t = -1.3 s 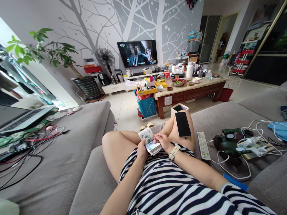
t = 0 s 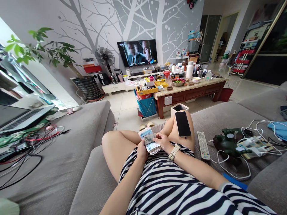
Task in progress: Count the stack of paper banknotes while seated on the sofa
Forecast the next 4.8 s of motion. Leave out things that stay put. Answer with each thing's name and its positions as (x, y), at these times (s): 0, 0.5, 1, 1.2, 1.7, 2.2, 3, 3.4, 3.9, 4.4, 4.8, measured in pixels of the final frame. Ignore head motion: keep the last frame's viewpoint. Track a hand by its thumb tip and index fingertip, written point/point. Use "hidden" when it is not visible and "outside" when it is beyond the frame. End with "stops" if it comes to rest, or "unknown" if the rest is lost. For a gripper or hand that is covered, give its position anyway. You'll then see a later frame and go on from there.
stack of paper banknotes: (150, 142) (151, 142) (151, 143) (151, 142) (151, 142) (150, 135) (167, 150) (165, 150) (162, 149) stops
left hand: (146, 138)/(149, 136) (146, 138)/(149, 137) (146, 138)/(149, 137) (148, 139)/(149, 137) (149, 140)/(150, 138) (144, 131)/(147, 132) (158, 148)/(163, 147) (156, 146)/(161, 147) (156, 146)/(162, 149) (155, 145)/(160, 142) (155, 146)/(159, 146)
right hand: (153, 139)/(155, 139) (154, 137)/(154, 139) (153, 138)/(156, 140) (153, 138)/(157, 136) (154, 137)/(156, 139) (153, 127)/(156, 129) (172, 140)/(173, 144) (170, 140)/(171, 144) (168, 142)/(169, 145) (169, 142)/(169, 146) (166, 146)/(169, 147)

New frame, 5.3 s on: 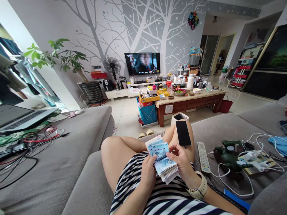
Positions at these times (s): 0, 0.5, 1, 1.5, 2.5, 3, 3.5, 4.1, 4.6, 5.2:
left hand: (158, 155)/(160, 152) (159, 155)/(161, 153) (155, 152)/(160, 153) (153, 152)/(158, 153) (155, 153)/(160, 157) (154, 152)/(161, 158) (154, 152)/(163, 155) (154, 151)/(163, 151) (154, 151)/(159, 153) (154, 152)/(159, 152)

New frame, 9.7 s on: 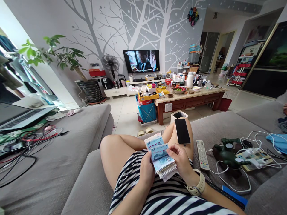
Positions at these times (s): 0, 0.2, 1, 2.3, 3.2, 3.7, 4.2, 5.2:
right hand: (167, 150)/(168, 153) (167, 150)/(168, 153) (167, 150)/(168, 152) (167, 150)/(169, 153) (167, 151)/(171, 148) (168, 149)/(169, 153) stops

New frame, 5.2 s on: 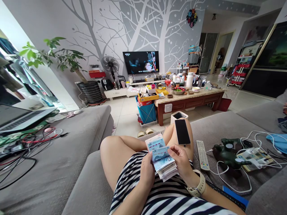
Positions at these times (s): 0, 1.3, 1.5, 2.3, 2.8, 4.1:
left hand: (156, 152)/(162, 150) (157, 152)/(162, 153) (156, 151)/(162, 149) (157, 152)/(159, 150) (153, 151)/(159, 151) (157, 153)/(157, 158)

